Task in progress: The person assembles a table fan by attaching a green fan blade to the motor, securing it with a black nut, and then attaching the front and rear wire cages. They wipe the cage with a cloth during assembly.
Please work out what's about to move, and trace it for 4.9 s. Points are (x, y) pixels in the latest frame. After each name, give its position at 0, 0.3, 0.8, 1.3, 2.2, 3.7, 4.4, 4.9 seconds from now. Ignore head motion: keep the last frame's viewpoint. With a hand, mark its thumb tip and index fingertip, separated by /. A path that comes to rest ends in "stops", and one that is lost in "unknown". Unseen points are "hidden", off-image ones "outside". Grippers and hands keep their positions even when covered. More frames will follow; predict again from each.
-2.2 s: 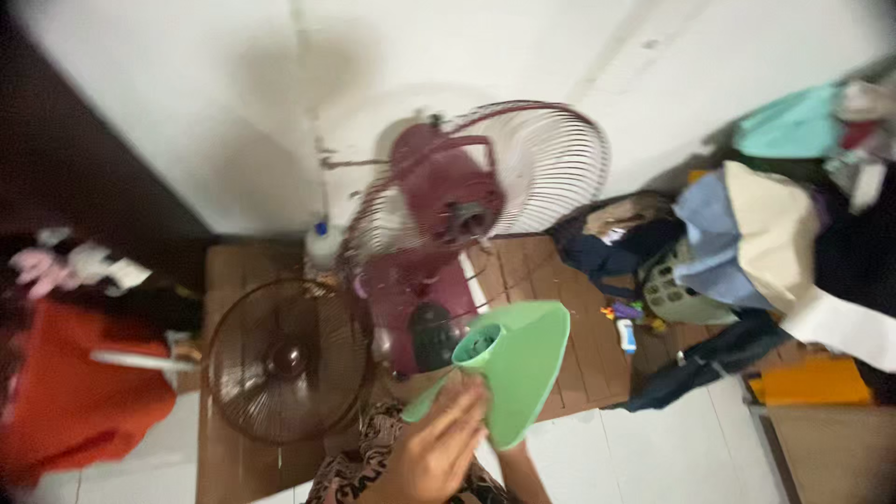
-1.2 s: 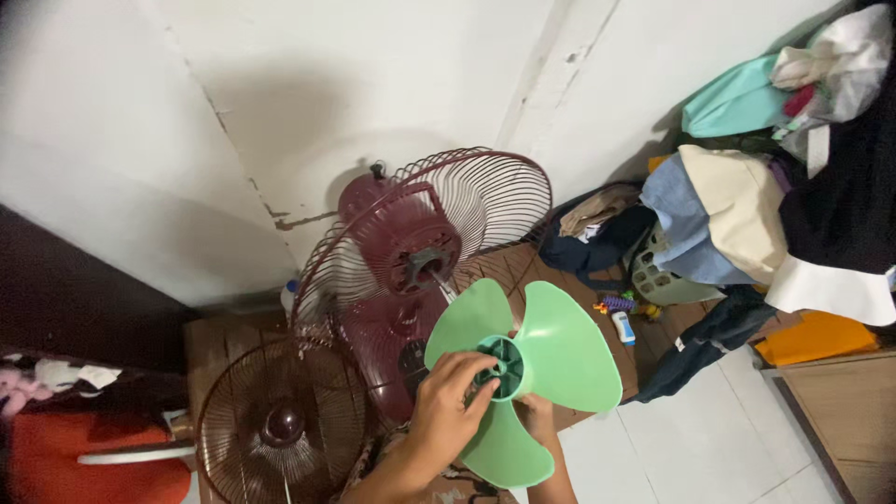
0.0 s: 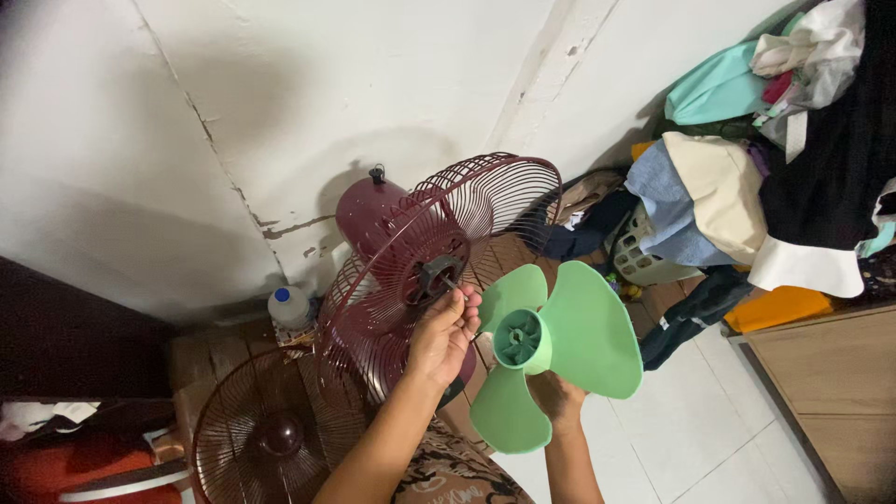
green three-blade fan propeller: (532, 343) (531, 340) (526, 329) (525, 316) (510, 320) (514, 314) (460, 300) (438, 272)
left hand: (457, 295)/(468, 293) (459, 294)/(469, 292) (446, 295)/(466, 287) (370, 396)/(327, 360) (350, 366)/(319, 325) (347, 349)/(328, 301) (357, 353)/(336, 279) (351, 348)/(347, 267)
right hand: (560, 362)/(555, 320) (553, 356)/(552, 312) (544, 348)/(538, 311) (541, 337)/(533, 312) (505, 342)/(510, 329) (537, 343)/(537, 318) (462, 318)/(495, 275) (442, 291)/(474, 252)

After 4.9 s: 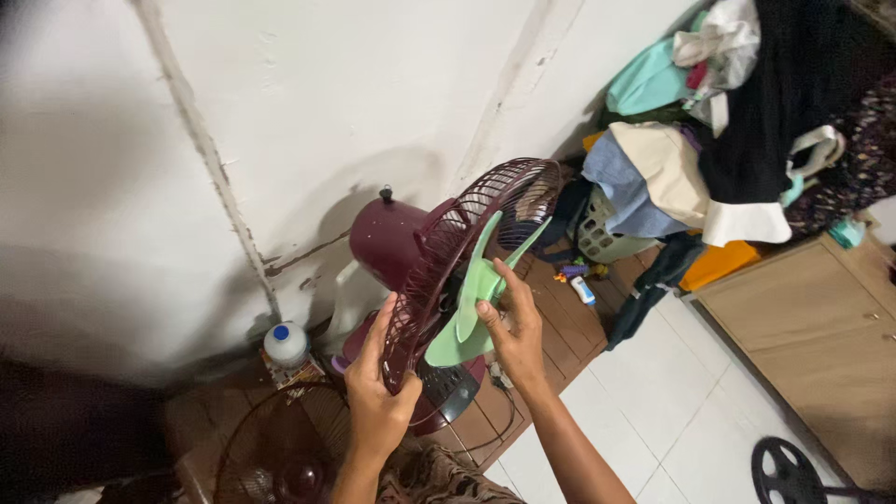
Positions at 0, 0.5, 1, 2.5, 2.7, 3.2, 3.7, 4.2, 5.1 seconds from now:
green three-blade fan propeller: (479, 287) (477, 284) (473, 286) (498, 286) stops
black round blade nut: hidden hidden hidden hidden hidden hidden (438, 388) (464, 424) (558, 396)
left hand: (410, 373)/(393, 297) (408, 378)/(390, 294) (421, 360)/(387, 288) (439, 366)/(375, 322) (420, 358)/(379, 334) (435, 428)/(413, 414) outside outside (568, 413)/(552, 388)
right hand: (478, 304)/(497, 263) (476, 293)/(499, 255) (457, 316)/(498, 251) (504, 328)/(529, 259) (500, 344)/(516, 284) (495, 443)/(490, 437) (445, 404)/(439, 379) (456, 425)/(452, 416) (576, 381)/(552, 380)

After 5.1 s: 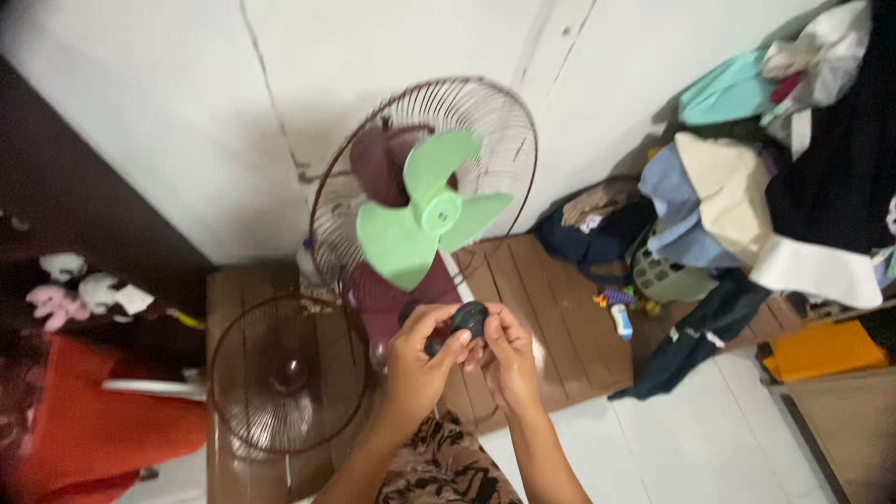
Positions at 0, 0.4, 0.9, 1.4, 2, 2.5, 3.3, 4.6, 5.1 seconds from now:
green three-blade fan propeller: (437, 211) (437, 211) (437, 211) (437, 211) (437, 211) (437, 211) (449, 194) stops
black round blade nut: (469, 321) (492, 261) (504, 243) (506, 246) (469, 237) (455, 212) stops
left hand: (466, 331)/(460, 305) (491, 286)/(489, 262) (495, 263)/(488, 238) (507, 272)/(493, 234) (473, 250)/(463, 229) (455, 245)/(464, 237) (441, 206)/(432, 190) (441, 205)/(429, 194) (438, 199)/(429, 198)
right hand: (496, 317)/(476, 313) (510, 267)/(487, 238) (529, 243)/(491, 223) (531, 246)/(495, 224) (492, 234)/(480, 222) (456, 222)/(467, 197) (453, 220)/(470, 205) stops

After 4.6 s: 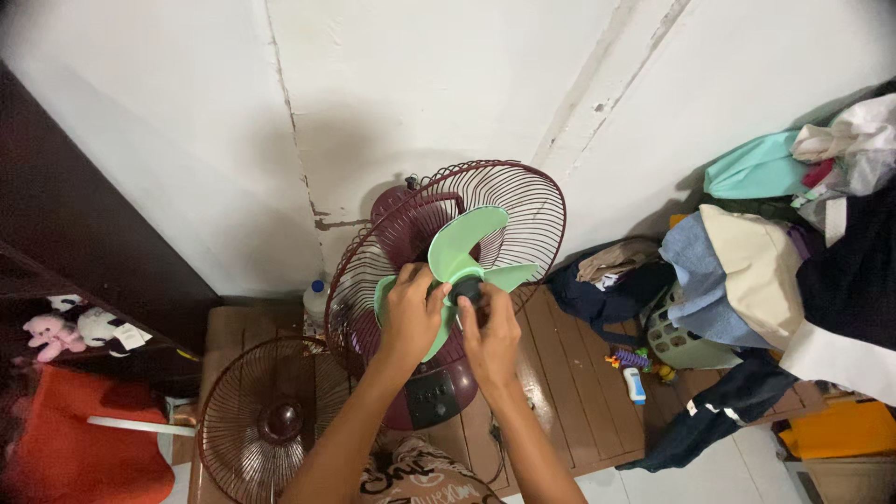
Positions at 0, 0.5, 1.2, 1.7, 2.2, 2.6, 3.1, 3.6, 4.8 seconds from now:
right hand: (462, 301)/(481, 284) (459, 300)/(476, 290) (452, 305)/(473, 290) (459, 303)/(478, 290) (457, 304)/(476, 292) (464, 304)/(485, 303) (459, 305)/(481, 291) (459, 301)/(478, 294) (461, 308)/(468, 290)

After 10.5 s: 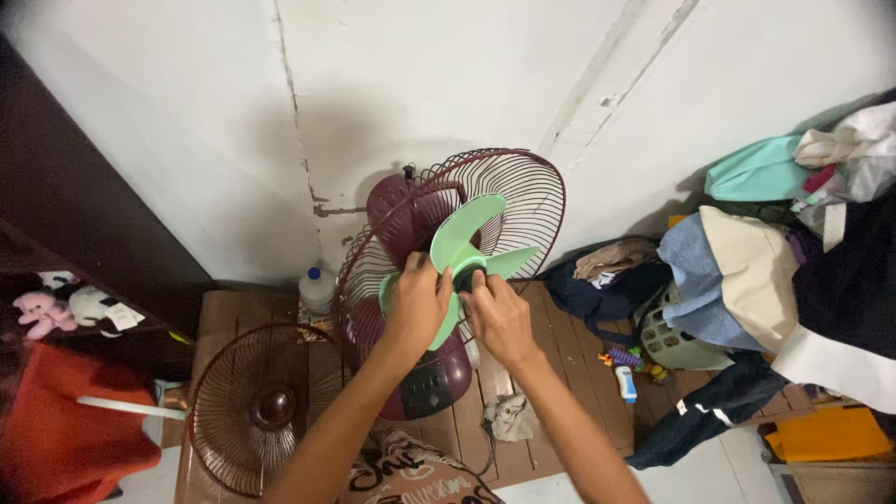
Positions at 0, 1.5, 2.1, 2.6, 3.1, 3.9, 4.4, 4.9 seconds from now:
green three-blade fan propeller: (461, 265) (441, 253) (438, 251) (437, 254) (438, 258) (443, 265) (443, 262) (448, 258)
black round blade nut: (468, 279) (451, 273) (450, 273) (470, 290) (484, 298) (479, 286) (465, 292) (469, 289)
left hand: (449, 271)/(436, 269) (428, 270)/(424, 257) (425, 270)/(422, 252) (423, 268)/(419, 253) (418, 269)/(412, 261) (426, 276)/(416, 273) (430, 280)/(425, 267) (433, 286)/(433, 259)
right hand: (462, 297)/(475, 274) (443, 284)/(464, 274) (440, 275)/(463, 266) (453, 307)/(474, 272) (507, 309)/(480, 277) (486, 299)/(482, 268) (450, 304)/(477, 272) (453, 303)/(482, 278)

